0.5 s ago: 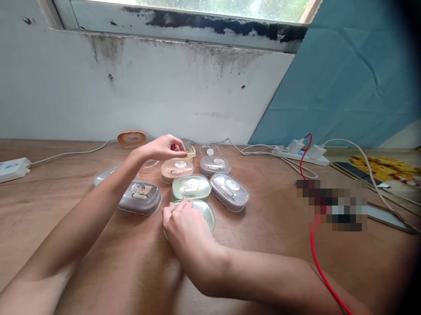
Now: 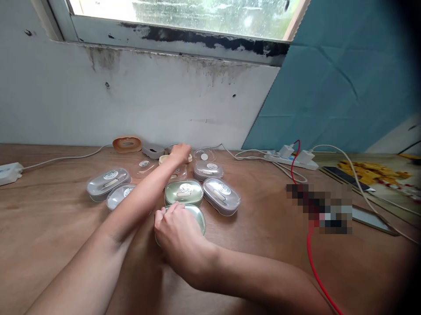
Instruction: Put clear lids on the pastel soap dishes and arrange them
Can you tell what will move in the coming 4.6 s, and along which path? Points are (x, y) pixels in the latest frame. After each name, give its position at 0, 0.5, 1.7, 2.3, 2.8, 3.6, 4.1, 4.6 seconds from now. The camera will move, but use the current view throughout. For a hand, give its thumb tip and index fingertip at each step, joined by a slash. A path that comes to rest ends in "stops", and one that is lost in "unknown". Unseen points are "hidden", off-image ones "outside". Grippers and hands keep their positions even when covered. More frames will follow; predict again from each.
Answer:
green soap dish with clear lid: (185, 222) hidden (218, 213) (218, 213) (218, 213) (218, 213) (218, 213) hidden
cream soap dish tray: (184, 158) (180, 160) (173, 232) (172, 230) (171, 233) stops
grey slotted soap dish insert: (153, 151) (153, 151) (153, 151) (153, 151) (156, 149) (160, 152) (169, 214) (171, 225)
clear plastic lid: (205, 155) (205, 155) (205, 155) (205, 155) (211, 151) (209, 160) (216, 166) (225, 174)
left hand: (193, 159)/(190, 154) (183, 168)/(177, 165) (143, 255)/(156, 244) (158, 254)/(161, 242) (163, 161)/(163, 156) (161, 158)/(162, 145) (196, 225)/(201, 224) (169, 248)/(162, 221)

